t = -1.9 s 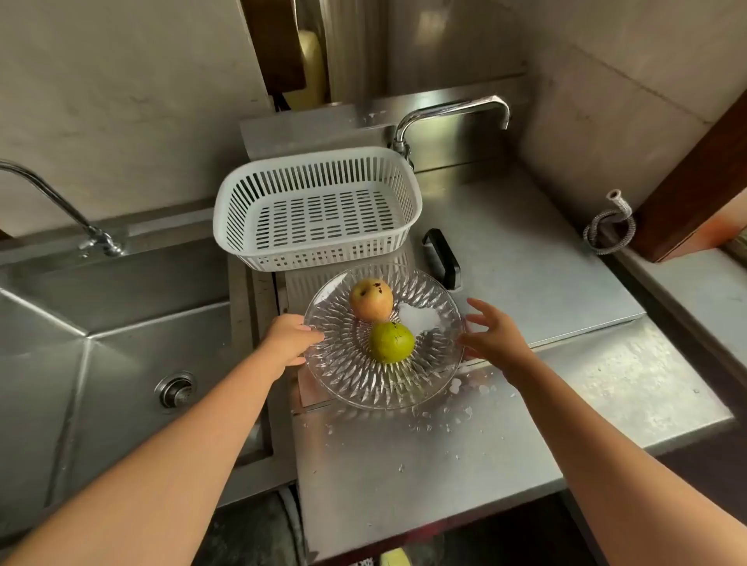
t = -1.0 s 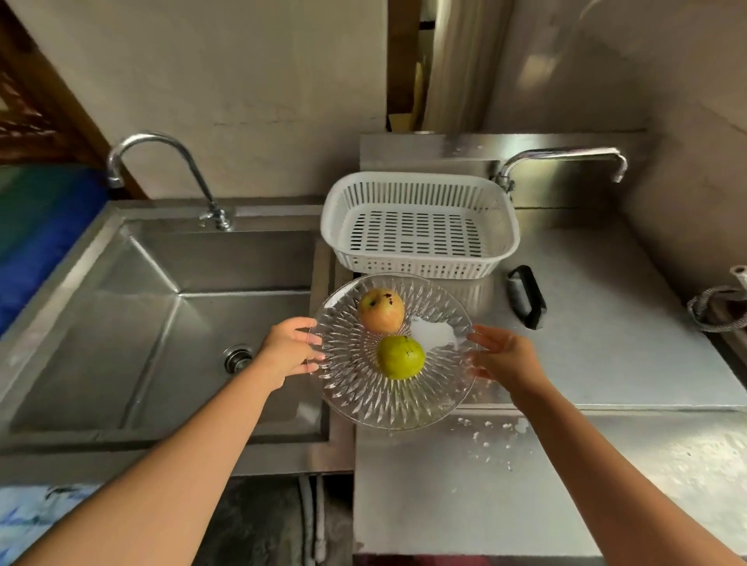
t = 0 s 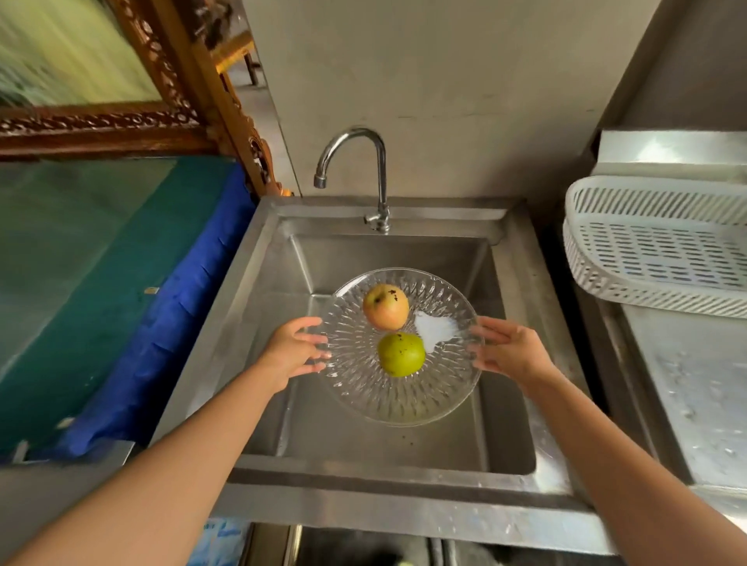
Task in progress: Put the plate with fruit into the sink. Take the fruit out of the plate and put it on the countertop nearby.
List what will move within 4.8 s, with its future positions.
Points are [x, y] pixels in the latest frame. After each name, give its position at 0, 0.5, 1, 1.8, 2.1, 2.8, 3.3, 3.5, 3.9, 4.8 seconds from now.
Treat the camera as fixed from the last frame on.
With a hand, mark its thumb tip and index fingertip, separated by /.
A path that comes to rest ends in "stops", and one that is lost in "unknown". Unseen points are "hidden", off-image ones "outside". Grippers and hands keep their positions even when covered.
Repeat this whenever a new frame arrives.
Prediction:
clear glass plate: [402, 347] [383, 345] [389, 370] [382, 369] [374, 357] stops
yellow-red apple: [386, 306] [375, 324] [383, 352] [378, 353] [378, 353] [362, 339] [249, 241] [153, 238] [7, 310] [9, 355]
green round fruit: [402, 354] [390, 356] [393, 382] [386, 377] [386, 377] [394, 359] [308, 247] [239, 233] [118, 275] [107, 312]
left hand: [319, 354]/[322, 321] [331, 359]/[331, 337] [344, 381]/[342, 362] [344, 365]/[336, 348] [377, 367]/[370, 334] [368, 348]/[358, 328] [267, 257]/[246, 231] [181, 254]/[152, 225] [41, 319]/[5, 301] [36, 360]/outside
right hand: [478, 357]/[472, 325] [438, 359]/[430, 334] [432, 381]/[437, 362] [420, 375]/[432, 354] [386, 393]/[393, 362] [383, 366]/[398, 347] [296, 260]/[313, 232] [227, 249]/[240, 217] [98, 294]/[113, 258] [87, 327]/[95, 293]

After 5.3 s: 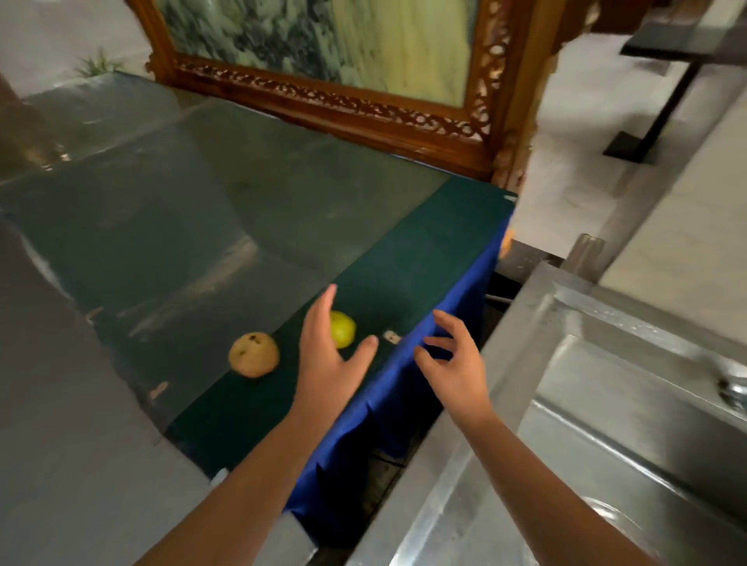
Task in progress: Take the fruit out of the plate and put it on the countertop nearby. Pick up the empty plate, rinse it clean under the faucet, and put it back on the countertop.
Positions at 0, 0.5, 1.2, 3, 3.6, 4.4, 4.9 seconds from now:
clear glass plate: [607, 523] [607, 523] outside [624, 469] [675, 443] [625, 426] [643, 424]
left hand: [370, 339]/[335, 286] [565, 493]/[540, 466] [539, 554]/[541, 540] [571, 430]/[587, 411] [581, 432]/[590, 423] [611, 403]/[634, 371] [576, 412]/[584, 403]
right hand: [417, 348]/[431, 313] outside outside [739, 475]/[716, 466] outside [700, 469]/[717, 468] outside

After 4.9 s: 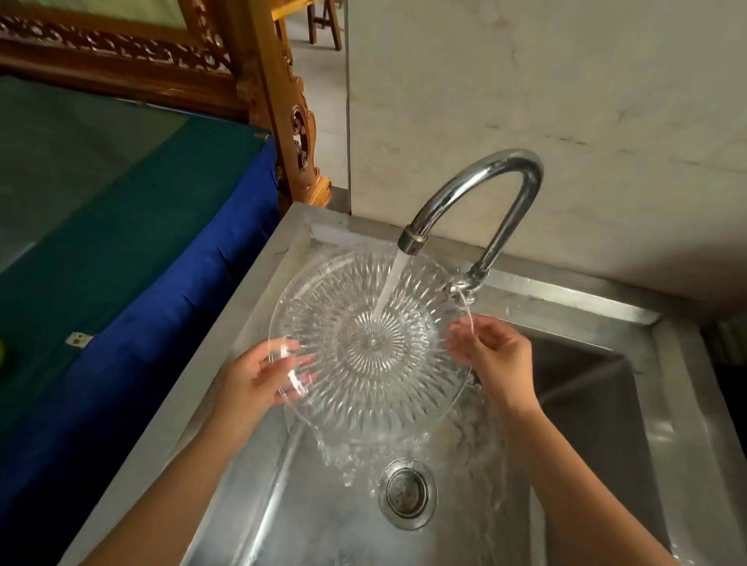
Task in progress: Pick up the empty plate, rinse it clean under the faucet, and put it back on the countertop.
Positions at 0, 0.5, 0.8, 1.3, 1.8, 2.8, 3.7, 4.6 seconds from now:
clear glass plate: [372, 344] [365, 370] [376, 377] [388, 373] [387, 362] outside outside hidden
left hand: [293, 358]/[301, 345] [294, 381]/[305, 368] [308, 390]/[319, 372] [320, 388]/[329, 370] [303, 370]/[316, 346] outside/[690, 548] outside outside
right hand: [459, 329]/[457, 323] [454, 264]/[456, 280] [454, 277]/[456, 281] [457, 304]/[458, 305] [466, 375]/[462, 370] outside outside unknown

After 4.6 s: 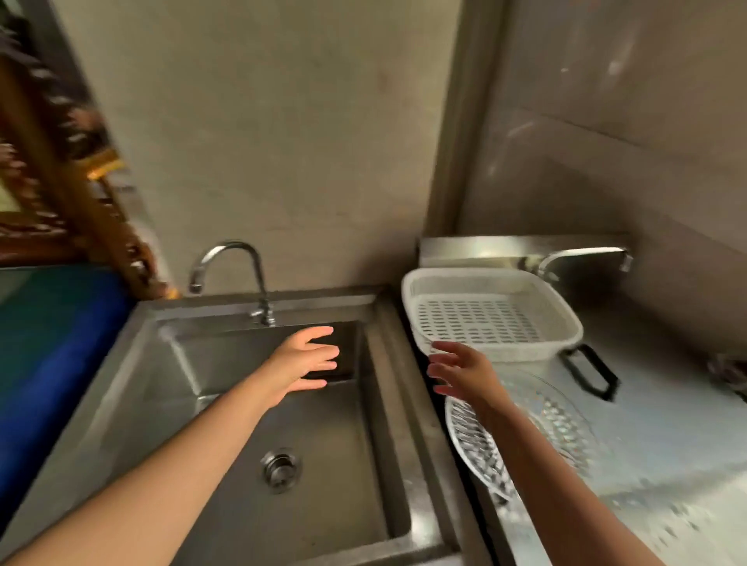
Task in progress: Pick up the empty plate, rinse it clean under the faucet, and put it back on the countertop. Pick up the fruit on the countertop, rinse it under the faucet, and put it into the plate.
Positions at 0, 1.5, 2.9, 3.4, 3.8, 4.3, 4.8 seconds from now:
green round fruit: hidden outside [209, 345] [207, 341] [202, 337] [200, 329] [206, 329]
chrome faucet knob: [264, 317] hidden [248, 314] [241, 310] [236, 306] stops
left hand: [330, 350]/[327, 329] outside [200, 340]/[202, 336] [199, 334]/[202, 332] [195, 329]/[202, 326] [190, 323]/[201, 324] [195, 321]/[192, 309]
right hand: [424, 369]/[421, 347] outside [252, 324]/[250, 325] [245, 314]/[245, 316] [193, 326]/[203, 319] [186, 331]/[187, 316] [210, 312]/[198, 318]

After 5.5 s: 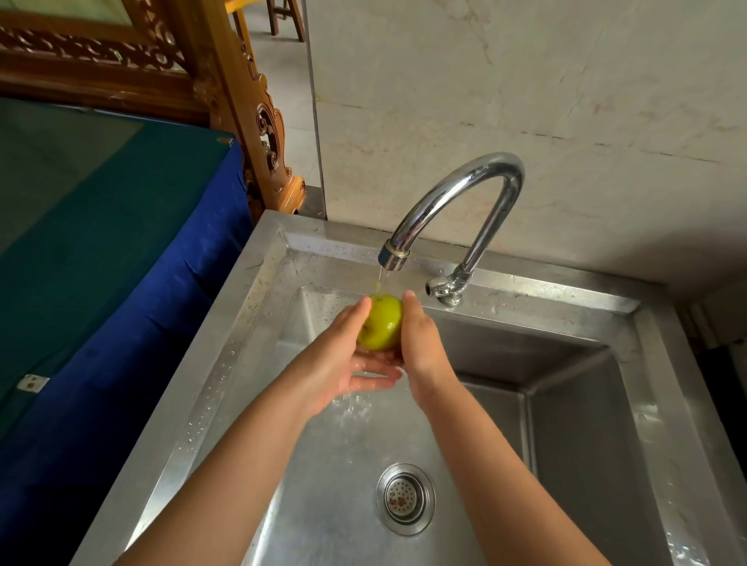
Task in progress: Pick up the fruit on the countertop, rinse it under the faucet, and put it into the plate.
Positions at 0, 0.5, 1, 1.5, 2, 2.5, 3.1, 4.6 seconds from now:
green round fruit: [379, 322] [377, 308] [381, 311] [373, 333] [378, 320] [392, 331] [543, 425] outside
left hand: [375, 303]/[384, 317] [360, 287]/[383, 311] [385, 310]/[378, 290] [367, 315]/[371, 310] [367, 310]/[373, 305] [388, 318]/[390, 314] [556, 409]/[541, 384] outside
right hand: [397, 291]/[372, 325] [372, 294]/[373, 286] [393, 284]/[376, 311] [386, 317]/[384, 317] [440, 285]/[445, 305] [418, 334]/[416, 318] [554, 456]/[578, 410] outside

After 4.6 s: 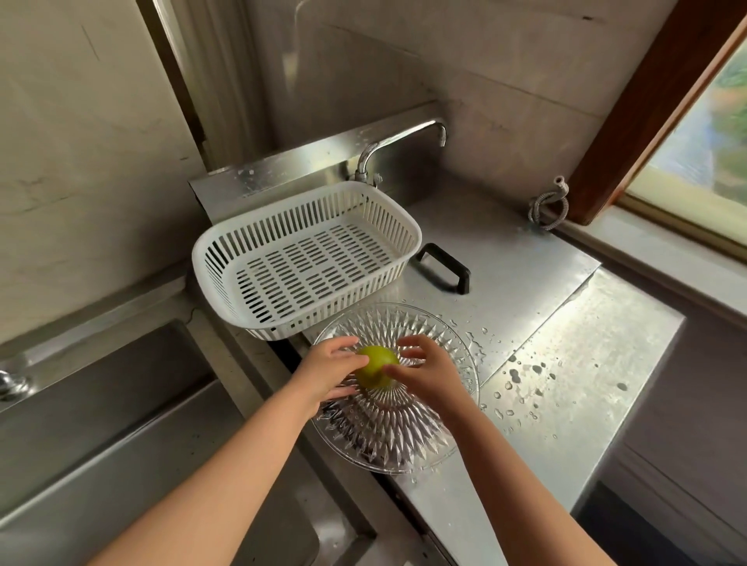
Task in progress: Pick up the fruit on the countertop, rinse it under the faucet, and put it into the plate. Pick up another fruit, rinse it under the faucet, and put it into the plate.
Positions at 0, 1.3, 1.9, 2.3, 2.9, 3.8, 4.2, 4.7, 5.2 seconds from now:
chrome faucet knob: [9, 386] [9, 386] [9, 386] [9, 386] [9, 386] outside outside outside outside
right hand: [381, 368]/[394, 342] outside unknown

